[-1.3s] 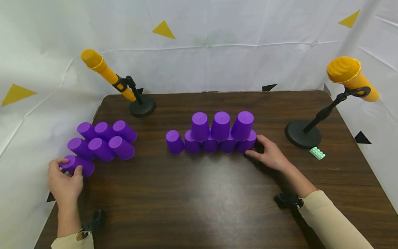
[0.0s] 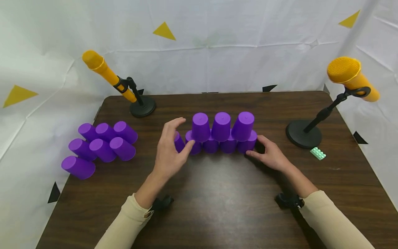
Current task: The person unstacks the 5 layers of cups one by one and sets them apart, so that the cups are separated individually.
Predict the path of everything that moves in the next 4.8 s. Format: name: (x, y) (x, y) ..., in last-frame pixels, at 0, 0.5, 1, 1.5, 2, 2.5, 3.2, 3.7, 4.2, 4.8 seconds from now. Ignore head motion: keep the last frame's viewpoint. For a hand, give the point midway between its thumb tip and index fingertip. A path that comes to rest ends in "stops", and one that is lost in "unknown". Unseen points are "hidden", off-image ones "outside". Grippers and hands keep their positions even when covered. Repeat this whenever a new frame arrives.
purple plastic cup: (201, 127) (200, 127) (191, 129) (125, 153) (97, 169) stops
left hand: (191, 130) (206, 125) (195, 127) (127, 150) (103, 163) (102, 162) (95, 161) (177, 150) (221, 129) (225, 124)

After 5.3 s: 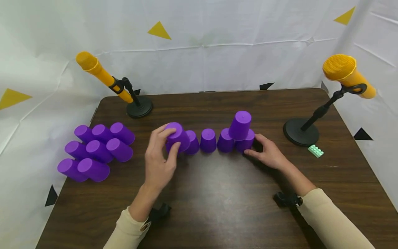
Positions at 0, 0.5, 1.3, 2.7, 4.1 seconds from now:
purple plastic cup: (178, 137) (116, 165) (113, 169) stops
purple plastic cup: (240, 126) (240, 126) (240, 126) (240, 126) (208, 125)
left hand: (180, 136) (120, 161) (116, 166) (213, 143) (211, 124)

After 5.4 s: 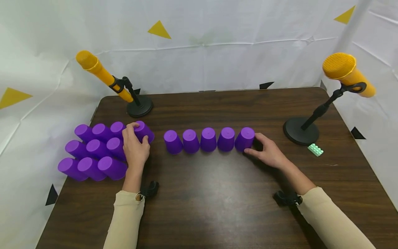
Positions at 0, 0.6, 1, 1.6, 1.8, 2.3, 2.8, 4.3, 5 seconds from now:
purple plastic cup: (173, 142) (173, 142) (173, 141) (158, 145) (150, 147) (141, 147) stops
purple plastic cup: (191, 141) (191, 141) (191, 141) (191, 141) (191, 141) (191, 141) (191, 141) (191, 141) (148, 164)
left hand: (147, 130) (160, 131) (178, 138) (160, 141) (154, 143) (144, 144) (141, 144) (193, 139) (151, 161)

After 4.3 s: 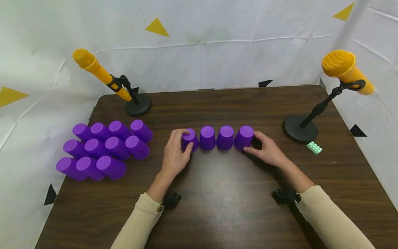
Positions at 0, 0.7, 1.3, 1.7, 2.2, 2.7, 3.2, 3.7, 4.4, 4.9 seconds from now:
purple plastic cup: (190, 140) (146, 163) (133, 167) stops
purple plastic cup: (207, 138) (207, 138) (207, 138) (207, 138) (207, 138) (207, 138) (207, 138) (207, 139) (159, 143) (159, 144)
left hand: (192, 138) (150, 160) (134, 164) (134, 164) (139, 158) (194, 148) (209, 136) (210, 134) (162, 137) (159, 138)

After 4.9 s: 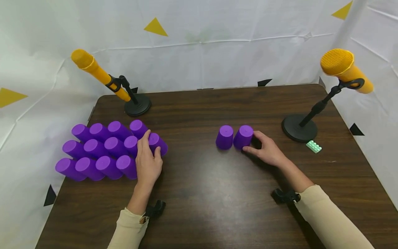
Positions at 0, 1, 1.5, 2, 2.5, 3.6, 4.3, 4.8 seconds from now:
purple plastic cup: (225, 137) (225, 137) (225, 137) (223, 138) (193, 148) (154, 163) stops
purple plastic cup: (243, 137) (243, 137) (243, 137) (243, 137) (243, 137) (242, 137) (218, 137) (181, 129)
left hand: (158, 138) (218, 138) (228, 134) (225, 135) (196, 145) (157, 162) stops

